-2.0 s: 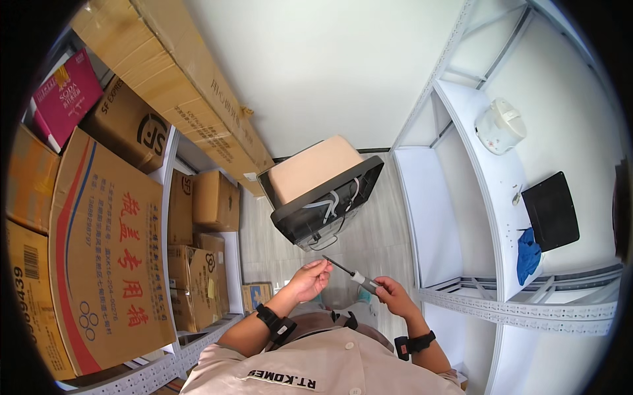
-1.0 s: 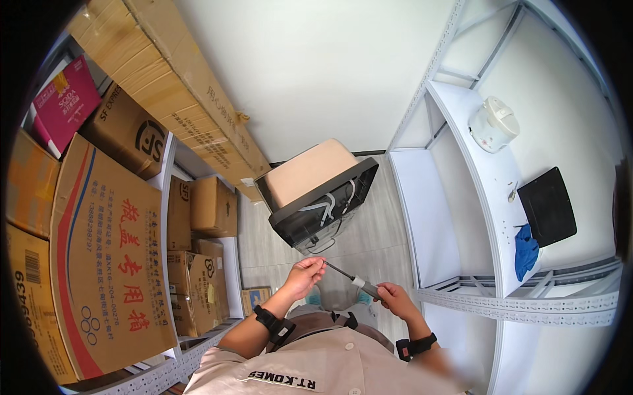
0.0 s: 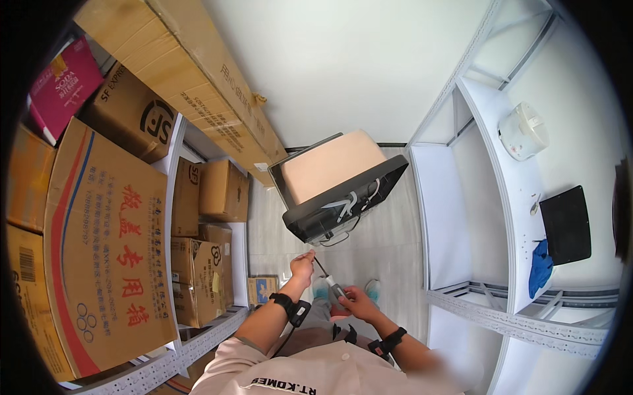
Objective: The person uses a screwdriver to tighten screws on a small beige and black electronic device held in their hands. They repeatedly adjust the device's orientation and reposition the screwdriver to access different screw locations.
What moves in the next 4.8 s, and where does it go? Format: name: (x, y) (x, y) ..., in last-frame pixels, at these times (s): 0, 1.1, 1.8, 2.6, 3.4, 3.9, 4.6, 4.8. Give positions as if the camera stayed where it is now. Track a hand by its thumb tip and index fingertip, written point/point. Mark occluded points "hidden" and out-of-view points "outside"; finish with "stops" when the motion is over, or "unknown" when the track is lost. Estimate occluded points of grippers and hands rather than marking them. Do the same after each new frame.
right hand: (340, 298)/(342, 292) (332, 289)/(330, 287) (332, 288)/(330, 286) (332, 287)/(332, 284) (337, 284)/(333, 285) (337, 284)/(336, 284) (341, 280)/(334, 287) (339, 282)/(332, 289)

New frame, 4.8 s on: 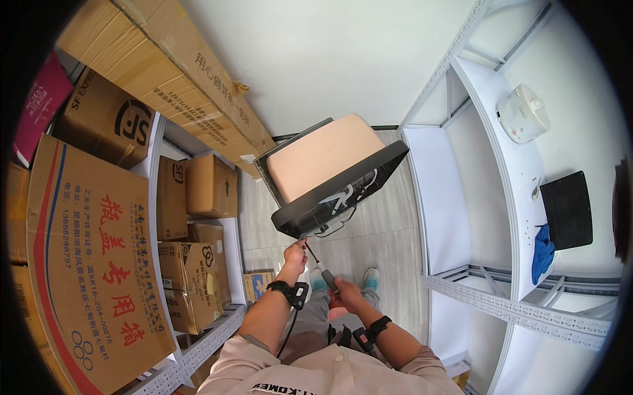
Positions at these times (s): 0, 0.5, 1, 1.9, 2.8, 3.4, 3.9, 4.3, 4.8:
gray-handled screwdriver: (321, 267) (321, 266) (320, 266) (322, 267) (353, 272) (389, 257) (403, 251) (449, 217) (481, 177)
left hand: (304, 239)/(307, 239) (302, 239)/(305, 239) (303, 238)/(304, 238) (303, 237)/(305, 237) (304, 245)/(303, 249) (364, 246)/(370, 249) (420, 257)/(421, 251) (460, 223)/(449, 233) (489, 181)/(486, 191)
right hand: (336, 277)/(330, 285) (336, 277)/(332, 286) (334, 280)/(331, 285) (335, 283)/(336, 286) (366, 292)/(363, 290) (395, 292)/(390, 273) (407, 293)/(411, 266) (493, 245)/(492, 232) (582, 183)/(590, 181)

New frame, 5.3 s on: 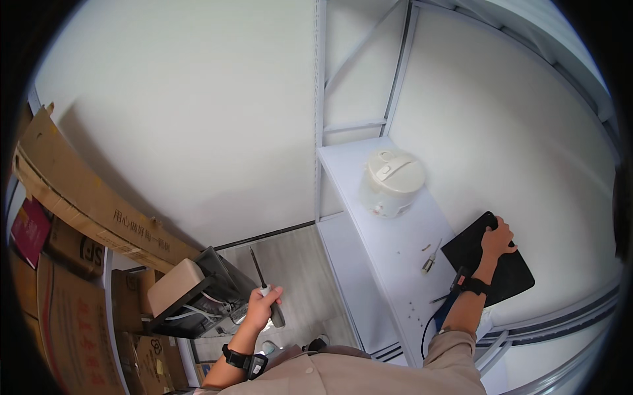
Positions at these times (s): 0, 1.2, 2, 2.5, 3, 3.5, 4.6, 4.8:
gray-handled screwdriver: (265, 290) (186, 351) (177, 365) (181, 369) (180, 366) (172, 352) (156, 329) (154, 330)
black plastic cover panel: (488, 260) (243, 310) (204, 326) (210, 332) (211, 331) (204, 323) (192, 314) (190, 315)
left hand: (278, 289)/(279, 299) (198, 347)/(188, 332) (182, 357)/(174, 357) (182, 361)/(176, 358) (181, 359)/(175, 357) (175, 348)/(168, 346) (163, 328)/(152, 316) (162, 329)/(153, 319)
right hand: (491, 231)/(498, 219) (210, 331)/(189, 324) (198, 330)/(191, 329) (223, 322)/(220, 322) (218, 323)/(214, 325) (210, 317)/(203, 312) (200, 301)/(189, 291) (202, 297)/(196, 282)

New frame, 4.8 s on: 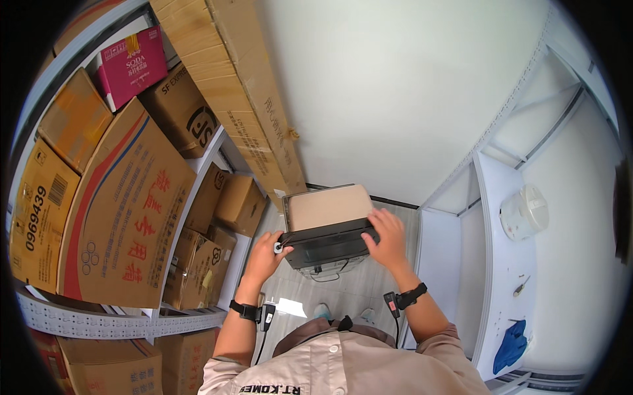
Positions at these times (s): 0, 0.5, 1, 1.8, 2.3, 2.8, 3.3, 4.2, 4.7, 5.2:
gray-handled screwdriver: (278, 247) (277, 254) (272, 253) (279, 257) (280, 260) (278, 260) (277, 259) (278, 254) stops
left hand: (291, 249)/(283, 233) (290, 249)/(276, 233) (286, 245)/(275, 236) (290, 246)/(274, 243) (289, 249)/(279, 248) (289, 249)/(277, 248) (289, 249)/(278, 247) (289, 244)/(274, 237) (292, 247)/(281, 239) (292, 248)/(282, 240)
right hand: (369, 234)/(374, 215) (383, 228)/(393, 224) (384, 230)/(392, 226) (384, 228)/(393, 225) (386, 230)/(392, 227) (383, 230)/(390, 226) (384, 229)/(390, 226) (381, 227)/(391, 226) (377, 232)/(390, 215) (352, 269)/(359, 267)

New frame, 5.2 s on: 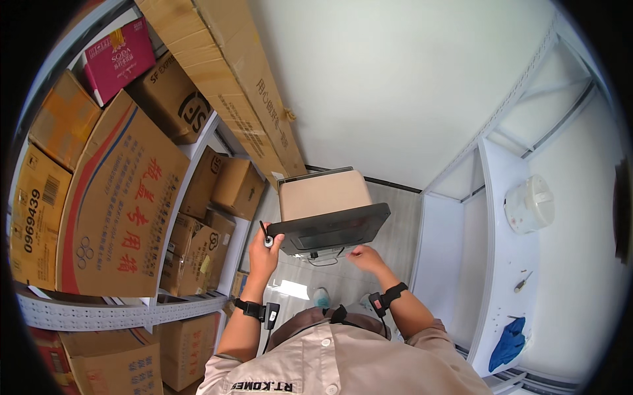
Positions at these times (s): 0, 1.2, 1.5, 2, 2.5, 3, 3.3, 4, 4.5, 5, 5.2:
gray-handled screwdriver: (268, 240) (262, 248) (257, 253) (312, 248) (395, 267) (448, 309) (442, 320) (434, 325) (452, 314) (457, 311) (457, 309)
left hand: (282, 235)/(271, 227) (275, 240)/(260, 226) (270, 246)/(262, 235) (312, 231)/(313, 244) (382, 265)/(392, 264) (416, 302)/(427, 300) (424, 306)/(436, 305) (439, 306)/(452, 315) (440, 317)/(442, 324) (441, 323)/(441, 326) (437, 309)/(439, 314)
right hand: (347, 256)/(354, 254) (341, 255)/(344, 255) (346, 257)/(349, 257) (355, 260)/(354, 253) (391, 298)/(400, 278) (434, 324)/(443, 311) (437, 333)/(447, 321) (436, 334)/(446, 327) (447, 326)/(455, 318) stops

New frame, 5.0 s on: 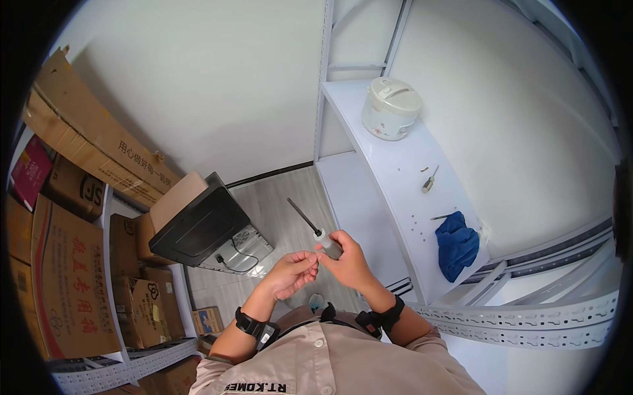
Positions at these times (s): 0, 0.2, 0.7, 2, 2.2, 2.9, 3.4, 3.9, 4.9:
gray-handled screwdriver: (322, 237) (320, 236) (316, 255) (279, 247) (269, 239) (250, 224) (246, 221) stops
left hand: (313, 257)/(317, 260) (296, 245)/(301, 248) (259, 230)/(265, 230) (245, 224)/(250, 225) (239, 213)/(244, 214) (227, 198)/(229, 199) (224, 196)/(226, 196) (222, 194)/(225, 196) (227, 196)/(233, 198)
right hand: (319, 253)/(328, 240) (319, 255)/(327, 241) (325, 271)/(327, 257) (295, 264)/(292, 249) (283, 256)/(282, 243) (257, 241)/(259, 226) (253, 237)/(256, 223) (251, 233)/(252, 224) (249, 238)/(253, 229)

